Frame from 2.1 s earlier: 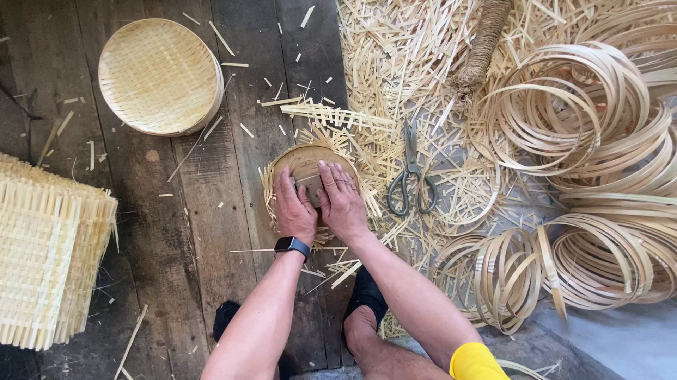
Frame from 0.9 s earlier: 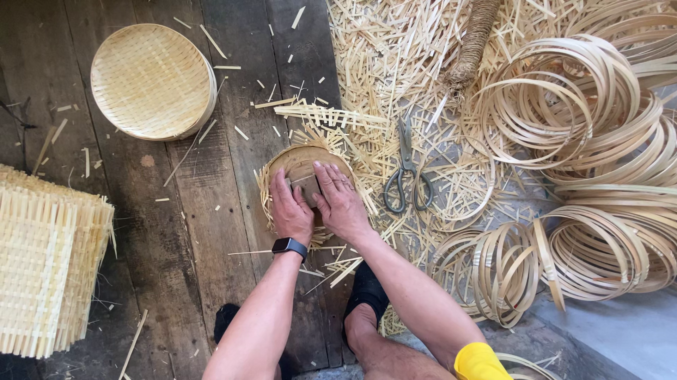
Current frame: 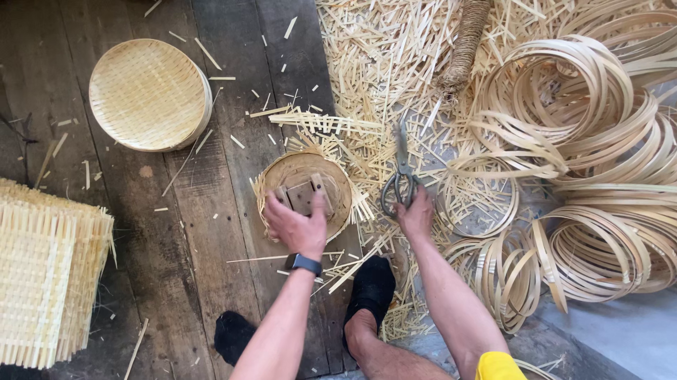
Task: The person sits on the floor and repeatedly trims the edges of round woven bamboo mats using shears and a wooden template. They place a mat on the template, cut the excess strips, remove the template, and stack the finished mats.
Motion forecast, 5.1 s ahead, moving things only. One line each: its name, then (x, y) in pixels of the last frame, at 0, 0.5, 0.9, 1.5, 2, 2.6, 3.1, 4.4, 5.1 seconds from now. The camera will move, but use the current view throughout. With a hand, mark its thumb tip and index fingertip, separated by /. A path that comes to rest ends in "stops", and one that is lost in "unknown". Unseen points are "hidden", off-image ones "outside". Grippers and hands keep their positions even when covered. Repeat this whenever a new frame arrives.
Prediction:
metal shears: (403, 171) (388, 203) (377, 186) (372, 184) (374, 183) (374, 183) (365, 184) (358, 191) (359, 186)
round wooden template with handle: (306, 196) (309, 197) (310, 196) (312, 200) (310, 204) (307, 203) (309, 208) (301, 214) (301, 214)
round woven bamboo tray: (306, 198) (309, 199) (310, 198) (312, 202) (310, 205) (309, 205) (310, 209) (304, 216) (304, 215)
left hand: (318, 194)/(266, 191) (337, 204)/(278, 180) (338, 207)/(281, 179) (334, 224)/(297, 172) (326, 237)/(312, 170) (333, 229)/(318, 175) (323, 241)/(331, 188) (337, 227)/(304, 187) (334, 224)/(287, 196)
right hand: (395, 205)/(416, 188) (383, 217)/(407, 210) (390, 196)/(400, 192) (387, 193)/(403, 187) (388, 190)/(399, 184) (387, 190)/(397, 181) (387, 192)/(397, 184) (368, 204)/(383, 191) (368, 203)/(386, 184)

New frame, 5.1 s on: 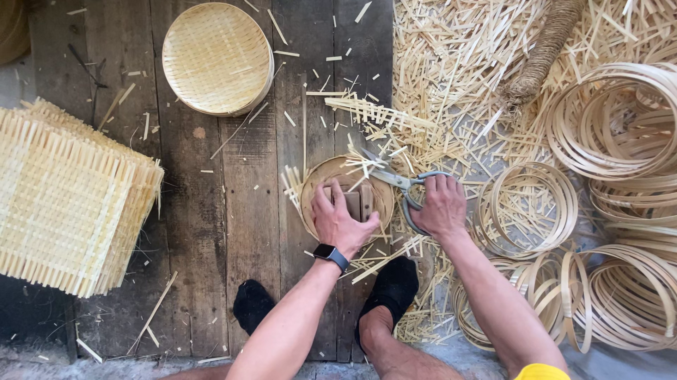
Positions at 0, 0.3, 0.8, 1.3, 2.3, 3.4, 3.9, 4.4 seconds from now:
metal shears: (406, 183) (411, 187) (404, 183) (406, 180) (418, 185) (450, 167) (447, 172) (447, 172)
round wooden template with handle: (347, 199) (343, 199) (344, 204) (346, 194) (350, 202) (351, 213) stops
round woven bamboo tray: (347, 202) (343, 201) (344, 204) (345, 197) (350, 203) (348, 208) (352, 217) (352, 216)
left hand: (375, 215)/(333, 179) (370, 215)/(320, 173) (363, 227)/(345, 167) (369, 215)/(340, 167) (353, 237)/(371, 184) (350, 182)/(339, 151) (363, 171)/(360, 168) (348, 162)/(345, 156)
right hand: (410, 201)/(432, 186) (426, 192)/(435, 190) (420, 193)/(435, 187) (423, 191)/(436, 184) (425, 190)/(438, 183) (438, 195)/(464, 187) (391, 202)/(394, 200) (411, 186)/(406, 191)

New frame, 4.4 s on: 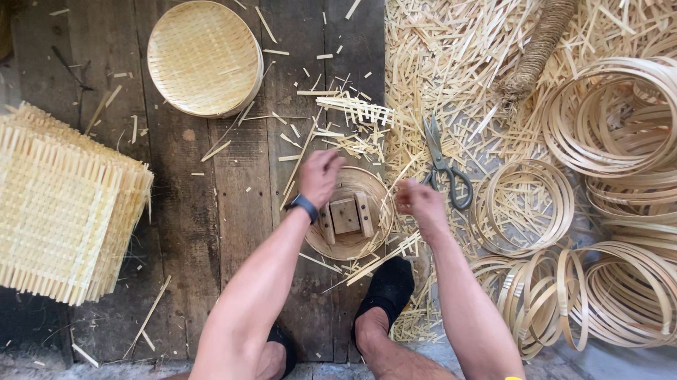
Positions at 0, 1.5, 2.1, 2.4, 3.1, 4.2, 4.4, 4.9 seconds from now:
round wooden template with handle: (346, 214) (342, 204) (373, 219) (386, 228) (389, 239) (349, 217) stops
round woven bamboo tray: (346, 214) (338, 198) (374, 198) (321, 197) (300, 184) (200, 54) (201, 55) (218, 60)
left hand: (341, 159)/(338, 153) (311, 228)/(310, 229) (358, 212)/(356, 191) (276, 171)/(292, 181) (326, 232)/(329, 212) (218, 117)/(223, 103) (190, 104)/(170, 81) (186, 90)/(183, 86)
right hand: (405, 183)/(401, 188) (380, 226)/(401, 200) (374, 223)/(372, 200) (411, 238)/(400, 210) (417, 263)/(414, 229) (407, 231)/(397, 228) (404, 224)/(409, 210) (263, 47)/(275, 20)

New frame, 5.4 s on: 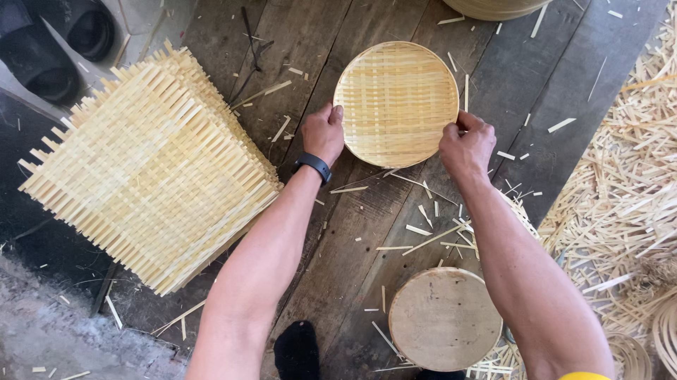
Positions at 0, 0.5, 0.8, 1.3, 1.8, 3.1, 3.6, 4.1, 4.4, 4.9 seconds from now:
square woven bamboo mat: (143, 177) (143, 177) (139, 169) (92, 212) (447, 324) (459, 309) stops
thin bamboo hoop: hidden hidden hidden hidden hidden outside outside outside outside (499, 355)
left hand: (338, 107)/(338, 104) (339, 89)/(309, 73) (260, 194)/(216, 123) (145, 246)/(133, 238) outside/(441, 375) (379, 233)/(360, 211) (508, 325)/(504, 297) (502, 334)/(502, 343) (463, 309)/(458, 332) (431, 290)/(433, 290)
right hand: (454, 126)/(453, 111) (448, 127)/(441, 133) (435, 144)/(437, 137) (515, 377)/(518, 347) (494, 350)/(499, 333) outside/(598, 379) outside outside outside outside/(568, 375)

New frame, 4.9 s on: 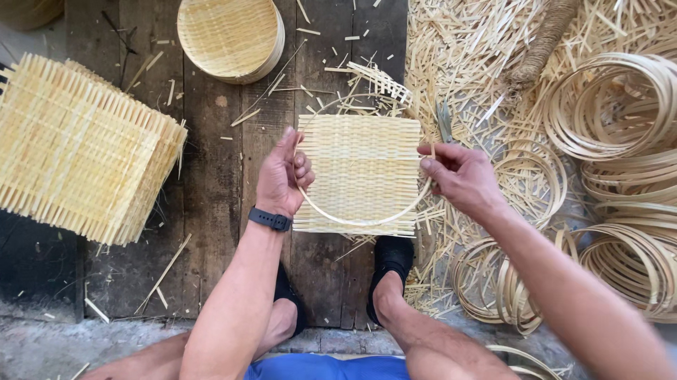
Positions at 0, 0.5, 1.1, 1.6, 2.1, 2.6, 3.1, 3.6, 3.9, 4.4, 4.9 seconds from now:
square woven bamboo mat: (357, 174) (357, 174) (357, 174) (357, 174) (357, 174) (354, 158) (357, 151) (360, 154) (362, 157) (356, 161) (355, 167)
thin bamboo hoop: (364, 160) (362, 172) (362, 173) (365, 176) (363, 177) (356, 166) (360, 159) (360, 158) (362, 161) (356, 165) (355, 168)
left hand: (291, 133)/(301, 139) (316, 168)/(311, 156) (315, 169)/(309, 163) (317, 172)/(310, 166) (316, 172)/(310, 165) (353, 130)/(350, 117) (361, 110)/(357, 110) (364, 105)/(355, 112) (363, 106)/(352, 116) (327, 105)/(320, 103) (323, 135)/(306, 128)
right hand: (424, 162)/(420, 154) (409, 169)/(416, 164) (413, 171)/(417, 167) (410, 175)/(415, 169) (412, 177)/(418, 170) (330, 213)/(334, 172) (330, 194)/(333, 167) (376, 114)/(374, 120) (388, 112)/(388, 138) (337, 108)/(356, 121) (355, 93)/(365, 109)

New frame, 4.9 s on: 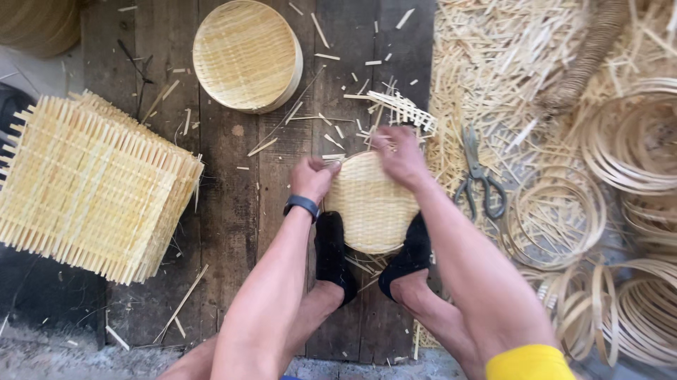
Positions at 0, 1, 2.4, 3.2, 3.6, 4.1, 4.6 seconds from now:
metal shears: (476, 172) (467, 175) (443, 204) (449, 197) (448, 194) (438, 190) (439, 191)
round wooden template with handle: hidden (368, 205) (387, 207) (385, 208) (386, 208) (389, 214) (380, 210)
square woven bamboo mat: (371, 202) (366, 206) (384, 208) (383, 210) (383, 210) (387, 215) (379, 212)
left hand: (338, 166)/(319, 158) (400, 222)/(359, 185) (405, 228)/(366, 183) (397, 239)/(389, 175) (396, 237)/(399, 182) (386, 250)/(412, 198) (408, 221)/(388, 186)
right hand: (371, 129)/(381, 141) (461, 211)/(487, 191) (456, 220)/(471, 216) (464, 201)/(471, 200) (461, 201)/(471, 196) (458, 202)/(473, 192) (450, 200)/(466, 191)

